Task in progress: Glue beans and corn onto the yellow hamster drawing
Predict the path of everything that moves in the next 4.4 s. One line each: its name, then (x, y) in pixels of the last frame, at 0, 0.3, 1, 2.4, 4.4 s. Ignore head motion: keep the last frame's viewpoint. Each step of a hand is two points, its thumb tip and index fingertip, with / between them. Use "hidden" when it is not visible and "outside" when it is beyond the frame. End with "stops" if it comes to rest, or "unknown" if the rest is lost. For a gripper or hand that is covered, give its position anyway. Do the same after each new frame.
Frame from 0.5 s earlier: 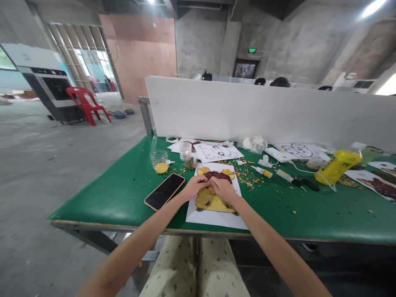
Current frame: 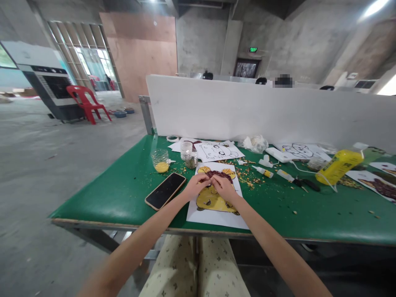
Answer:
left hand: (212, 181)/(208, 185) (212, 175)/(206, 185) (208, 173)/(204, 185) (208, 183)/(204, 189) (189, 164)/(190, 163)
right hand: (212, 180)/(213, 186) (210, 178)/(213, 184) (207, 173)/(207, 183) (211, 182)/(214, 188) (254, 164)/(255, 163)

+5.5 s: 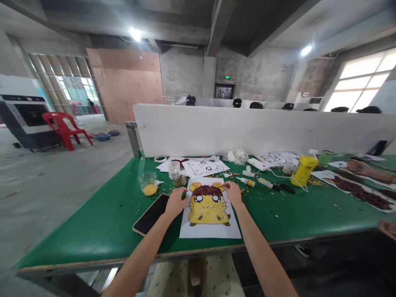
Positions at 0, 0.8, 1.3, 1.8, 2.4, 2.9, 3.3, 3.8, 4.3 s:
right hand: (223, 185)/(224, 185) (220, 189)/(213, 186) (221, 189)/(214, 183) (220, 189)/(214, 182) (219, 189)/(212, 187) (222, 187)/(221, 187) (229, 186)/(224, 182) (230, 189)/(222, 186) (229, 189)/(222, 188)

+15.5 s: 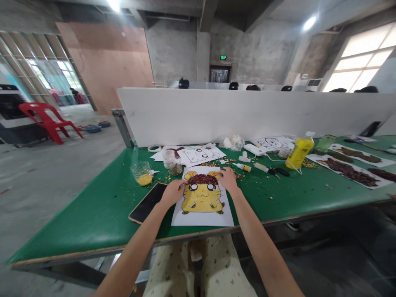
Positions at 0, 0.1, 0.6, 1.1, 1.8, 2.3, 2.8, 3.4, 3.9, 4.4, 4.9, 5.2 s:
right hand: (220, 175)/(218, 174) (221, 174)/(219, 175) (225, 176)/(218, 174) (218, 176)/(220, 172) (218, 173)/(221, 172) (215, 177)/(218, 176) (218, 171)/(219, 172) (222, 166)/(220, 176) (228, 171)/(221, 169) (223, 174)/(222, 173) stops

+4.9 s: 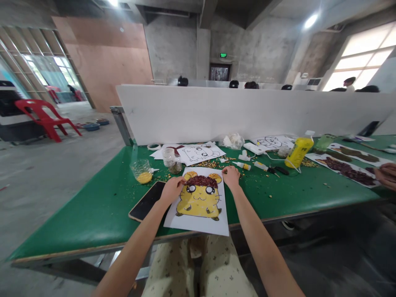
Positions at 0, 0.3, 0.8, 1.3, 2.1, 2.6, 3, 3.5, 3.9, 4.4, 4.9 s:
right hand: (223, 174)/(222, 173) (223, 174)/(223, 173) (222, 171)/(224, 170) (221, 171)/(223, 170) (222, 171)/(222, 170) (220, 173)/(222, 172) (221, 173)/(222, 172) (222, 172)/(223, 170) (222, 173)/(222, 175) (222, 174)/(221, 175) (225, 164)/(226, 166)

